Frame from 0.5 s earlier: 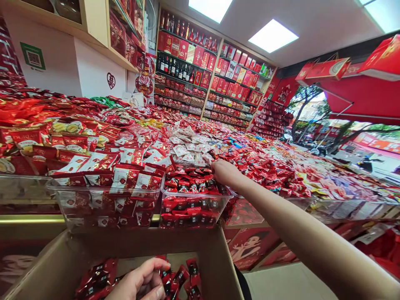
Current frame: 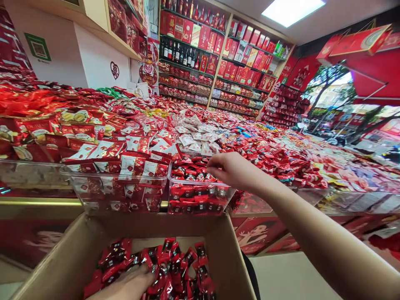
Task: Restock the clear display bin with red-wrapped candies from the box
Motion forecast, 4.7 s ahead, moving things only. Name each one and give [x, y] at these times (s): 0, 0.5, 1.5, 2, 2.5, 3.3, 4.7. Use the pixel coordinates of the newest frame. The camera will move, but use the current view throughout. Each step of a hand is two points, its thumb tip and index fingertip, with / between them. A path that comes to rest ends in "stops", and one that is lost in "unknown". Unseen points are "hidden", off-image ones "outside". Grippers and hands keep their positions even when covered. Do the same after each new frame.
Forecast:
red and black wrapped candy: hidden hidden [171, 244] [174, 243] [179, 236] hidden hidden
left hand: outside/[157, 279] outside [169, 238]/[179, 236] [170, 245]/[174, 235] [168, 244]/[172, 235] [174, 259]/[176, 253] [174, 265]/[175, 260]
right hand: [210, 172]/[207, 175] outside [181, 234]/[174, 249] [185, 235]/[178, 232] [189, 235]/[186, 228] [209, 182]/[205, 182] [200, 179]/[198, 177]

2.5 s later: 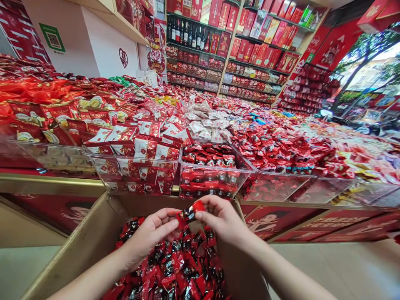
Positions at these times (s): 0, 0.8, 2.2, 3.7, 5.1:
left hand: [179, 221]/[182, 214] [184, 234]/[186, 230] [184, 239]/[185, 236] [184, 243]/[186, 240] [181, 248]/[184, 243]
right hand: [198, 214]/[196, 208] [218, 166]/[214, 166] [210, 163]/[208, 161] [204, 166]/[203, 168] [203, 170]/[201, 169]

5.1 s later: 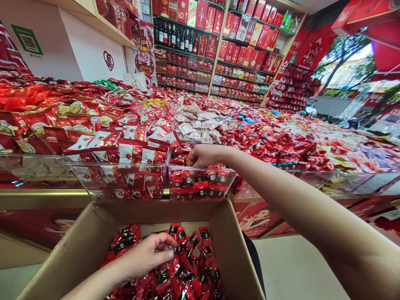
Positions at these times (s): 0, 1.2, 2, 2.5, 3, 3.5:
right hand: [192, 173]/[190, 172] [209, 189]/[209, 184] [194, 165]/[195, 161] [194, 163]/[192, 161] [193, 171]/[193, 169] [193, 179]/[194, 173]

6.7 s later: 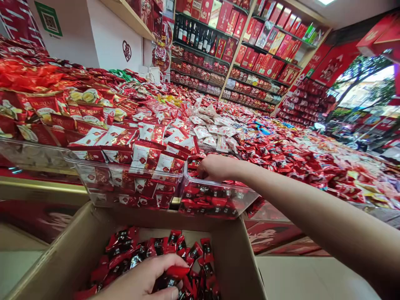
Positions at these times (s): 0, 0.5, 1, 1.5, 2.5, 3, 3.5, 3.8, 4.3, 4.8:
red and black wrapped candy: hidden [171, 275] [170, 261] [183, 280] [235, 160] [237, 169] [220, 170] [220, 170] hidden hidden
right hand: [204, 181]/[203, 182] [195, 192]/[200, 187] [195, 182]/[204, 178] [195, 293]/[188, 285] [242, 163]/[238, 163] [244, 177]/[243, 176] [228, 184]/[224, 183] [227, 180]/[222, 181] [222, 192]/[216, 184] [224, 193]/[217, 186]

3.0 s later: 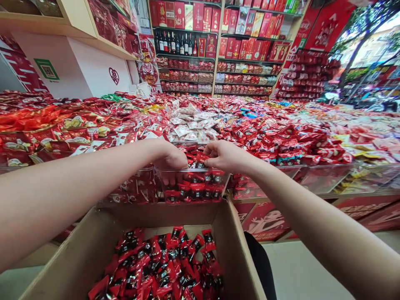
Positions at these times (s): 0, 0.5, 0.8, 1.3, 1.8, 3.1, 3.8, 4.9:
red and black wrapped candy: [200, 157] [189, 161] [189, 161] hidden hidden hidden hidden hidden
left hand: [191, 181]/[191, 186] [189, 179]/[195, 179] [186, 183]/[193, 184] [187, 179]/[192, 180] [186, 179]/[186, 182] [185, 159]/[190, 156] [143, 264]/[154, 266] [167, 155]/[177, 155]
right hand: [207, 162]/[207, 161] [197, 171]/[196, 171] [195, 168]/[194, 170] [192, 179]/[191, 174] [195, 179]/[192, 175] [202, 155]/[201, 156] [165, 182]/[170, 179] [185, 147]/[189, 150]

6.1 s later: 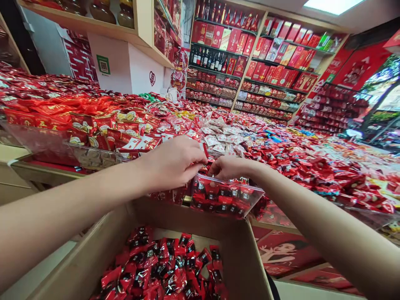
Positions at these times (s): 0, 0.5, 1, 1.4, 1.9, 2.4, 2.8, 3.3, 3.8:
red and black wrapped candy: hidden hidden hidden hidden hidden hidden [188, 246] [190, 251] [214, 206]
left hand: [202, 167]/[205, 168] [208, 174]/[210, 173] [226, 171]/[221, 171] [199, 218]/[209, 217] unknown
right hand: [213, 183]/[211, 181] [214, 184]/[207, 177] [224, 181]/[221, 178] [238, 160]/[232, 162] [196, 275]/[185, 270] outside/[174, 291] [191, 242]/[190, 235] [199, 244]/[198, 239] [221, 211]/[219, 198]

